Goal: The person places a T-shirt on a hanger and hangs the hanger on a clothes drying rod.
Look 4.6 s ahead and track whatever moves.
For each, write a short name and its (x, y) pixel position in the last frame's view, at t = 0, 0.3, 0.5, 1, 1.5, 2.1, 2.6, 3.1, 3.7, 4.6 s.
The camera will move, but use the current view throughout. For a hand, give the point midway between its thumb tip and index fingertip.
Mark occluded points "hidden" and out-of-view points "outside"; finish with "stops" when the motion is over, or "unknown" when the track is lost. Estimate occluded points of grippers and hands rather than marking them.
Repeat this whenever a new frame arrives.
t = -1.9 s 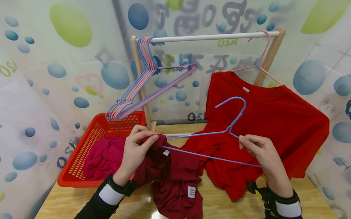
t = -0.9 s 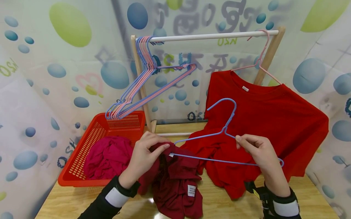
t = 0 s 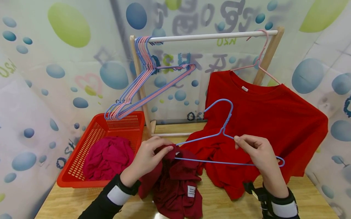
blue wire hanger: (222, 133) (221, 133) (220, 134) (217, 135) (213, 137) (211, 137) (207, 138) (203, 139) (199, 140) (195, 137)
left hand: (178, 148) (179, 149) (180, 149) (182, 148) (186, 147) (188, 146) (190, 145) (191, 145) (193, 145) (193, 141)
right hand: (241, 143) (240, 143) (239, 144) (236, 145) (234, 145) (231, 146) (228, 147) (224, 148) (220, 150) (217, 144)

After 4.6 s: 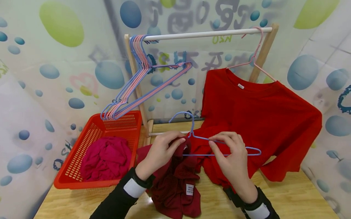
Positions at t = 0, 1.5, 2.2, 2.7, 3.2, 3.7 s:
maroon printed T-shirt: (173, 178) (177, 163) (188, 161) (194, 161) (197, 162) (197, 163)
blue wire hanger: (191, 135) (164, 118) (162, 119) (166, 126) stops
left hand: (189, 139) (163, 124) (163, 127) (166, 133) stops
right hand: (213, 142) (217, 132) (241, 121) (253, 121) (262, 121) (263, 122)

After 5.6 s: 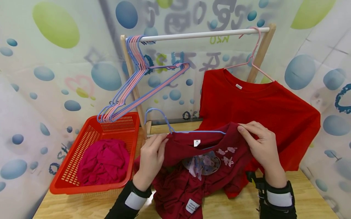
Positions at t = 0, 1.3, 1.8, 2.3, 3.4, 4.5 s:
blue wire hanger: (173, 132) (174, 130) (176, 130) (181, 132) (191, 134) (198, 135)
left hand: (172, 138) (172, 135) (174, 134) (178, 136) (188, 139) (193, 136)
right hand: (243, 128) (225, 132) (219, 134) (214, 136) (209, 138) (212, 139)

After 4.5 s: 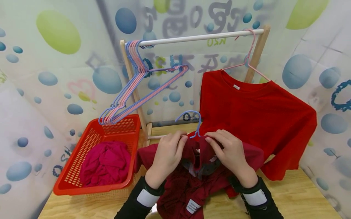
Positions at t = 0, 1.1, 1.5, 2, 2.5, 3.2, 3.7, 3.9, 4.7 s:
blue wire hanger: (196, 134) (210, 130) (212, 130) (208, 131) (201, 128) (193, 122) (192, 122) (190, 121) (196, 123)
left hand: (191, 136) (148, 145) (144, 140) (169, 145) (164, 145) (158, 142) (158, 141) (157, 142) (160, 142)
right hand: (210, 138) (222, 135) (225, 135) (220, 136) unknown

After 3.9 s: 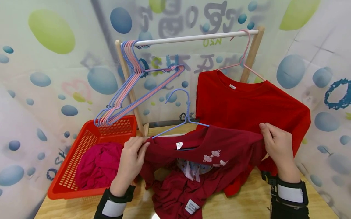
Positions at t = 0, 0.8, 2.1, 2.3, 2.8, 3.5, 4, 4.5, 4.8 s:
maroon printed T-shirt: (195, 168) (196, 168) (195, 169) (195, 169) (196, 169) (196, 169) (196, 168) (199, 163) (203, 160)
blue wire hanger: (187, 121) (193, 123) (189, 124) (188, 124) (189, 125) (193, 125) (196, 123) (205, 111) (216, 101)
left hand: (154, 142) (157, 142) (161, 139) (160, 138) (161, 140) (164, 139) (166, 135) (162, 130) (158, 136)
right hand: (268, 132) (244, 134) (254, 142) (258, 141) (262, 149) (244, 143) (240, 148) (252, 138) (259, 133)

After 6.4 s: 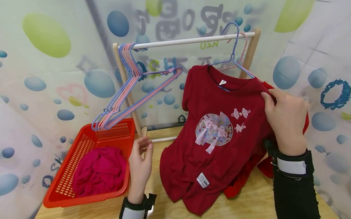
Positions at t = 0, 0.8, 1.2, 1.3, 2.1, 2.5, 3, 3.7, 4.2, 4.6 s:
blue wire hanger: (232, 60) (224, 68) stops
blue wire hanger: (141, 77) (141, 77) (141, 77) (141, 77) (141, 77) (141, 77) (141, 77) (142, 76) (145, 76) (151, 75)
left hand: (154, 141) (154, 142) (152, 147) (149, 148) (126, 146) (128, 145) (124, 146) (124, 145) (123, 146) (121, 146)
right hand: (270, 90) (263, 94) (261, 91) (263, 88) (181, 90) (140, 99) (126, 107) (127, 100) (133, 93) (140, 90)

